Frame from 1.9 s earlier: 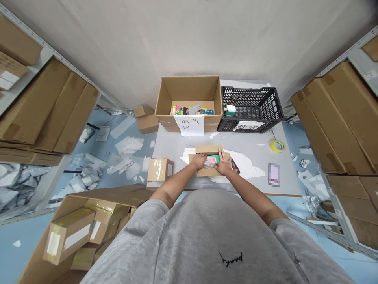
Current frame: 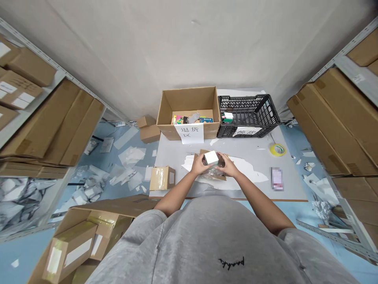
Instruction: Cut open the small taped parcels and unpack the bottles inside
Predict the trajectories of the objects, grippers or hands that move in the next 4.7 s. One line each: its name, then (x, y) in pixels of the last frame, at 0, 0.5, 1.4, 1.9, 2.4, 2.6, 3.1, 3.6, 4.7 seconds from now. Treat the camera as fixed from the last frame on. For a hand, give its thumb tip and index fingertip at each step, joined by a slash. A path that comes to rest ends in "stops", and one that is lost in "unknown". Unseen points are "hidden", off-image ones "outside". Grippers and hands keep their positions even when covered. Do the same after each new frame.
green and pink product carton: (211, 159) (215, 146) (222, 147) (228, 152) (234, 157) (234, 159) (233, 162) (234, 161) (237, 166)
left hand: (212, 165)/(208, 156) (217, 150)/(211, 143) (221, 145)/(213, 130) (224, 138)/(224, 130) (231, 146)/(232, 138) (230, 148)/(232, 141) (223, 133)/(226, 131) (227, 144)/(230, 145) (224, 164)/(227, 154)

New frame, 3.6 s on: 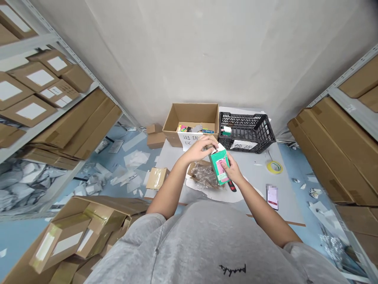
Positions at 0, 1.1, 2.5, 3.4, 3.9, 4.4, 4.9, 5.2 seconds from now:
green and pink product carton: (221, 165) (225, 171) (220, 156) (223, 153) stops
cream white bottle: hidden (209, 157) (209, 152) (207, 151) (206, 150) (207, 149) stops
left hand: (215, 148)/(218, 150) (212, 167)/(217, 159) (208, 137)/(208, 138) (203, 138)/(208, 142) (207, 142)/(206, 143) (208, 143)/(208, 140) (201, 138)/(208, 140) (205, 142)/(207, 140)
right hand: (221, 163)/(221, 149) (221, 168)/(218, 155) (219, 152)/(221, 146) (222, 151)/(226, 144) stops

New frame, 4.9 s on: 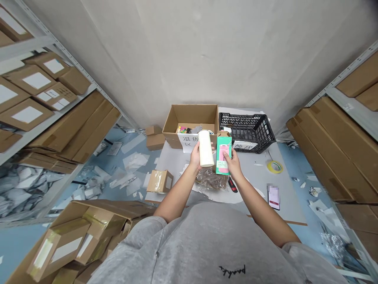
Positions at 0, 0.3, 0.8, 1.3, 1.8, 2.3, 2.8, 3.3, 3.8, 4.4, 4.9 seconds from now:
green and pink product carton: (224, 155) (224, 155) (223, 155) (223, 156) (221, 162) (221, 163) (219, 163) (217, 160) (222, 154) (224, 157) (227, 156)
cream white bottle: (206, 148) (207, 148) (207, 149) (207, 149) (197, 125) (208, 127) (206, 127) (211, 130) hidden hidden hidden
left hand: (202, 140)/(209, 141) (206, 143)/(208, 141) (207, 145)/(206, 142) (207, 146)/(209, 142) (192, 120)/(186, 114) (207, 121)/(192, 107) (205, 122)/(191, 106) (214, 131)/(205, 113) (224, 143)/(221, 136) (221, 136)/(222, 137) (222, 137)/(219, 138)
right hand: (224, 152)/(226, 147) (224, 152)/(226, 147) (224, 153)/(225, 148) (224, 153)/(225, 148) (221, 160)/(223, 147) (221, 161)/(222, 146) (220, 161)/(222, 146) (219, 159)/(222, 144) (224, 153)/(227, 139) (225, 157)/(229, 142) (228, 155)/(233, 142)

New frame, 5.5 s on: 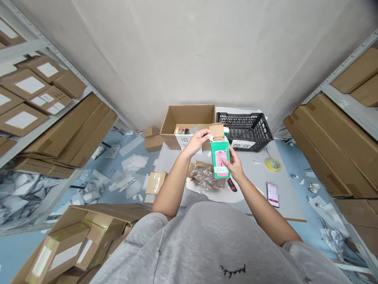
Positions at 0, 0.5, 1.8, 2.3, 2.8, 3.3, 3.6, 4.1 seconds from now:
green and pink product carton: (221, 158) (219, 157) (220, 156) (219, 153) (223, 145) (243, 121) (239, 125) (232, 135)
left hand: (213, 134)/(212, 138) (210, 135)/(209, 127) (222, 152)/(225, 143) (219, 152)/(220, 134) (221, 152)/(224, 135) (241, 125)/(245, 112) (237, 127)/(240, 120) (231, 136)/(232, 131)
right hand: (223, 159)/(225, 143) (222, 159)/(226, 141) (225, 155)/(228, 141) (223, 155)/(225, 144) (227, 152)/(227, 144) (246, 125)/(247, 115) (241, 128)/(241, 118) (234, 138)/(233, 131)

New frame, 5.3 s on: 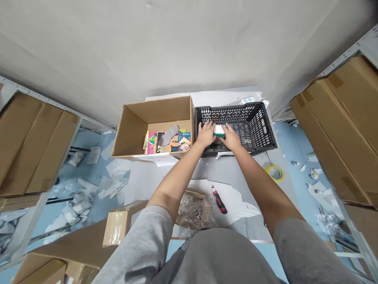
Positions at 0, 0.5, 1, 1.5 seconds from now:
small open cardboard parcel: (194, 209) (188, 208) (192, 196) (190, 196)
green and pink product carton: (219, 132) (207, 139) stops
clear plastic wrap: (195, 212) (195, 212) (190, 204) (187, 204)
left hand: (214, 137)/(216, 125) (175, 180)/(169, 171) (171, 197)/(168, 191) (167, 202)/(171, 193)
right hand: (221, 139)/(221, 127) (204, 197)/(208, 186) (201, 201)/(212, 188) (205, 206)/(209, 197)

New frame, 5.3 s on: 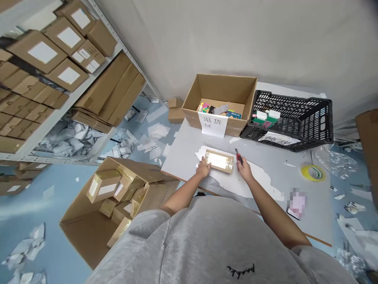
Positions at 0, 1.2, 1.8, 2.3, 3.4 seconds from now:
left hand: (210, 163)/(203, 157) (213, 163)/(211, 146) (210, 160)/(209, 157) (212, 167)/(210, 156) (212, 152)/(210, 154)

